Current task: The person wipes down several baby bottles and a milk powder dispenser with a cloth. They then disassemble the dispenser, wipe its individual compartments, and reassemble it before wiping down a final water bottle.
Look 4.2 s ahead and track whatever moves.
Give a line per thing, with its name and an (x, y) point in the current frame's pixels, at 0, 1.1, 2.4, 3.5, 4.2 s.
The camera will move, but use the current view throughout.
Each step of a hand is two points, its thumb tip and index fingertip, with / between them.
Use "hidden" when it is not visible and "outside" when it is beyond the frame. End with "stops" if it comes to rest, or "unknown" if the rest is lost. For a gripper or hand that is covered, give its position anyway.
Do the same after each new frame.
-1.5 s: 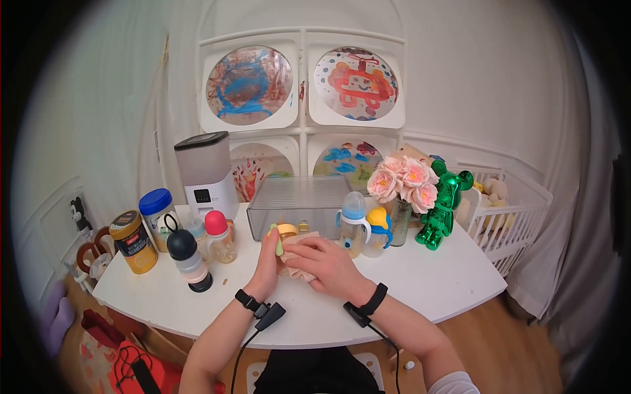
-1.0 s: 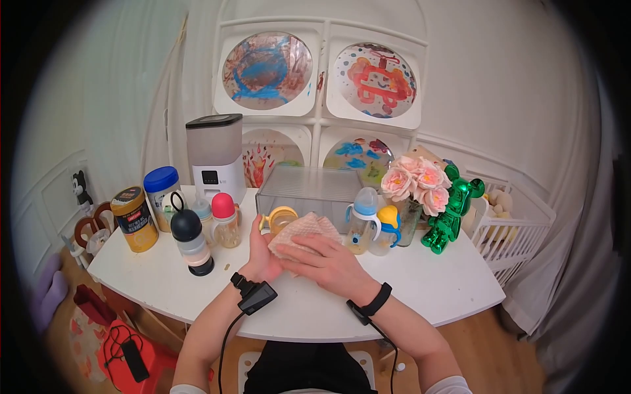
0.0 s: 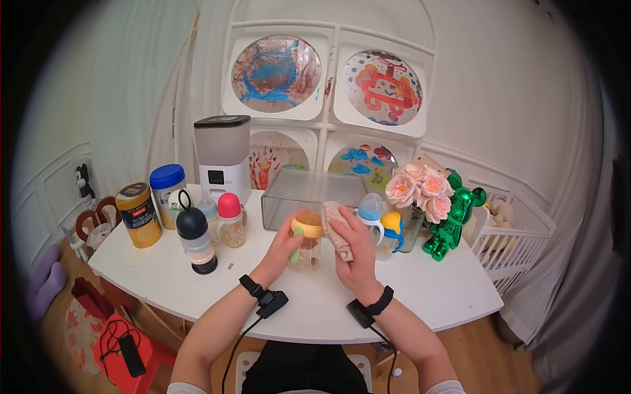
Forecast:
baby bottle with yellow collar and green handles: (307, 239) (284, 225) (281, 221) (296, 223) (284, 218)
pale pink cloth: (336, 231) (306, 248) (313, 259) (316, 244) (308, 234)
left hand: (301, 235)/(306, 210) (257, 215)/(284, 209) (254, 213)/(271, 211) (269, 216)/(288, 214) (269, 210)/(291, 207)
right hand: (339, 245)/(332, 223) (324, 270)/(299, 257) (327, 268)/(310, 257) (323, 261)/(309, 243) (317, 261)/(296, 245)

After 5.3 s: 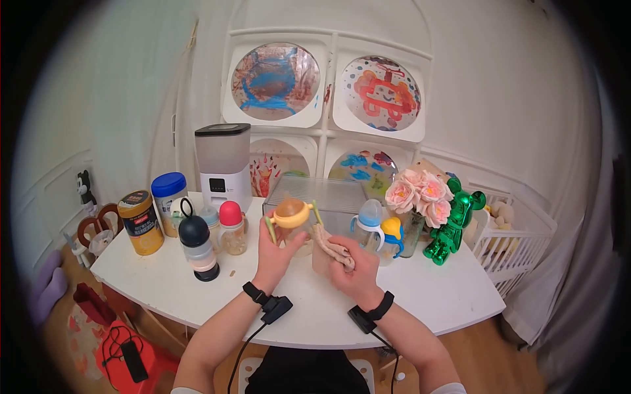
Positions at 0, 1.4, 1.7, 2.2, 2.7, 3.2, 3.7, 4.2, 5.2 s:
baby bottle with yellow collar and green handles: (292, 221) (298, 224) (287, 220) (285, 225) (311, 240) (297, 232) (290, 232) (297, 230) (291, 229)
pale pink cloth: (329, 250) (327, 251) (322, 246) (324, 250) (339, 248) (317, 251) (313, 248) (333, 247) (309, 251)
left hand: (302, 233)/(282, 209) (306, 239)/(287, 209) (277, 219)/(287, 211) (262, 216)/(286, 214) (300, 227)/(306, 218) (300, 234)/(299, 228) (268, 221)/(310, 229) (267, 223)/(297, 214) (270, 225)/(298, 226)
right hand: (338, 258)/(334, 238) (331, 258)/(327, 238) (326, 263)/(316, 234) (337, 262)/(323, 248) (339, 253)/(338, 239) (324, 271)/(322, 260) (310, 284)/(301, 278) (344, 253)/(335, 241) (319, 277)/(300, 263)

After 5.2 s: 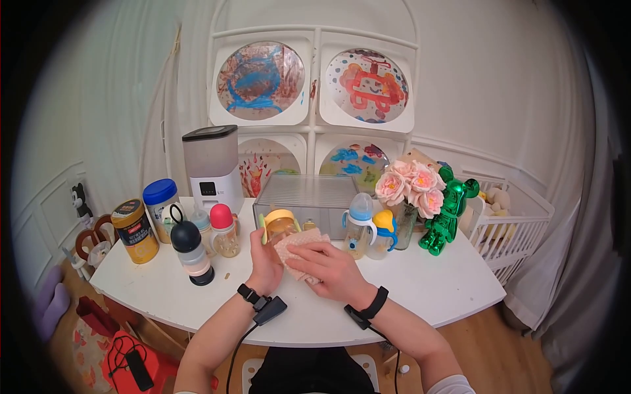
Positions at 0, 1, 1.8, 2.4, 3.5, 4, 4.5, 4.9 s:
baby bottle with yellow collar and green handles: (281, 228) (271, 230) (281, 229) (281, 225) (302, 242) (303, 233) (308, 242) (300, 241)
pale pink cloth: (299, 249) (311, 255) (302, 249) (297, 248) (326, 234) (335, 239) (328, 237) (321, 226)
left hand: (260, 226)/(288, 224) (241, 225)/(278, 216) (259, 226)/(285, 217) (253, 221)/(294, 223) (307, 262)/(295, 215) (296, 251)/(300, 214) (292, 249)/(314, 226) (290, 252)/(300, 215)
right hand: (312, 275)/(291, 262) (319, 266)/(308, 253) (310, 270)/(296, 248) (311, 273)/(284, 260) (336, 244)/(326, 227) (340, 243)/(331, 232) (335, 240)/(331, 230) (322, 251)/(312, 237)

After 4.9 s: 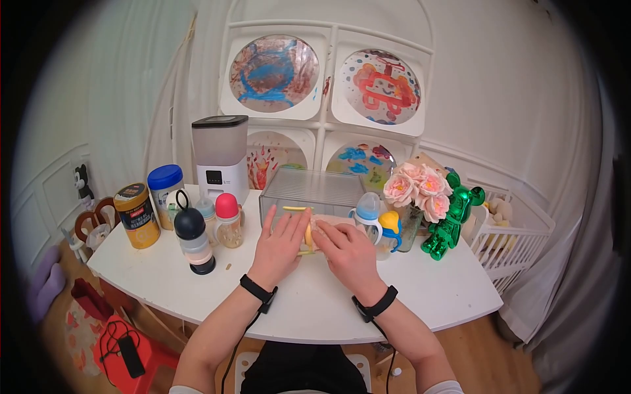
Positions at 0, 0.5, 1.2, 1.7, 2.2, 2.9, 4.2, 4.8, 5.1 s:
baby bottle with yellow collar and green handles: (307, 235) (302, 236) (287, 225) (302, 228) (310, 240) (357, 269) hidden (396, 257) (396, 257)
pale pink cloth: (329, 223) (318, 235) (323, 248) (330, 265) (334, 272) (451, 266) (387, 261) (322, 260) (328, 267)
baby bottle with pink cap and white handles: (229, 221) (229, 221) (229, 221) (229, 221) (229, 221) (229, 221) (229, 221) (248, 211) (282, 239)
left hand: (295, 246)/(309, 210) (311, 250)/(296, 209) (288, 224)/(276, 200) (305, 236)/(291, 212) (312, 250)/(304, 221) (357, 280)/(359, 246) (302, 214)/(295, 200) (260, 217)/(247, 187) (288, 226)/(274, 202)
right hand: (328, 247)/(319, 232) (327, 251)/(314, 229) (325, 257)/(316, 239) (332, 269)/(319, 262) (335, 275)/(320, 269) (454, 265)/(444, 246) (397, 263)/(378, 248) (327, 269)/(314, 248) (330, 277)/(321, 263)

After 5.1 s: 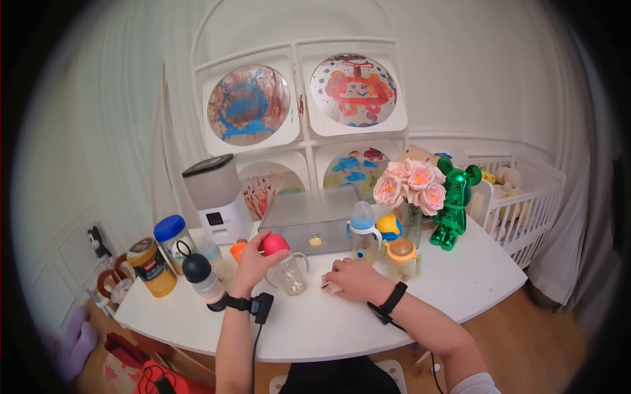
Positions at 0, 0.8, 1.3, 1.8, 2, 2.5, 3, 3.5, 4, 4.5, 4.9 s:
pale pink cloth: (331, 284) (326, 305) stops
baby bottle with pink cap and white handles: (285, 265) (310, 262) (314, 257) (312, 258) (314, 260) (316, 260) (316, 260) (314, 261) (315, 260) (318, 260) (311, 259)
left hand: (286, 253)/(270, 232) (304, 254)/(306, 239) (305, 259)/(312, 242) (304, 256)/(309, 237) (305, 252)/(306, 236) (309, 254)/(305, 236) (306, 252)/(304, 238) (301, 250)/(306, 240) (306, 251)/(305, 238) (302, 248)/(308, 242) (292, 246)/(300, 240)
right hand: (338, 292)/(327, 280) (324, 254)/(318, 252) (332, 250)/(328, 241) (329, 253)/(324, 246) (329, 252)/(323, 250) (332, 251)/(326, 251) (331, 252)/(324, 252) (331, 252)/(324, 252) (331, 252)/(325, 255) (333, 253)/(328, 255) (324, 267)/(324, 246)

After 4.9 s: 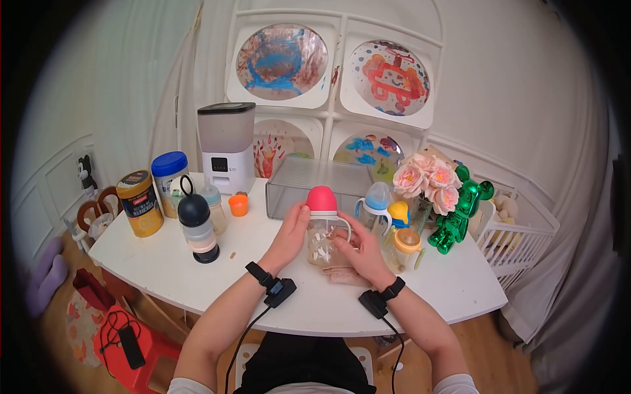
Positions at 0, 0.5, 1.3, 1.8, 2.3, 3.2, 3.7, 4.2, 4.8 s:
baby bottle with pink cap and white handles: (322, 227) (318, 218) (318, 222) (319, 224) (315, 212) (312, 219) (315, 215) (323, 223) (333, 232)
left hand: (306, 208)/(312, 205) (294, 202)/(309, 203) (293, 208)/(327, 206) (299, 220)/(326, 210) (304, 206)/(304, 189) (294, 203)/(315, 197) (296, 201)/(313, 196) (324, 239)/(318, 198) (330, 254)/(325, 206)
right hand: (335, 237)/(337, 217) (318, 266)/(348, 200) (315, 270)/(334, 201) (315, 271)/(340, 201) (323, 259)/(347, 199) (321, 264)/(324, 216) (330, 258)/(312, 231) (336, 253)/(325, 241) (323, 253)/(340, 205)

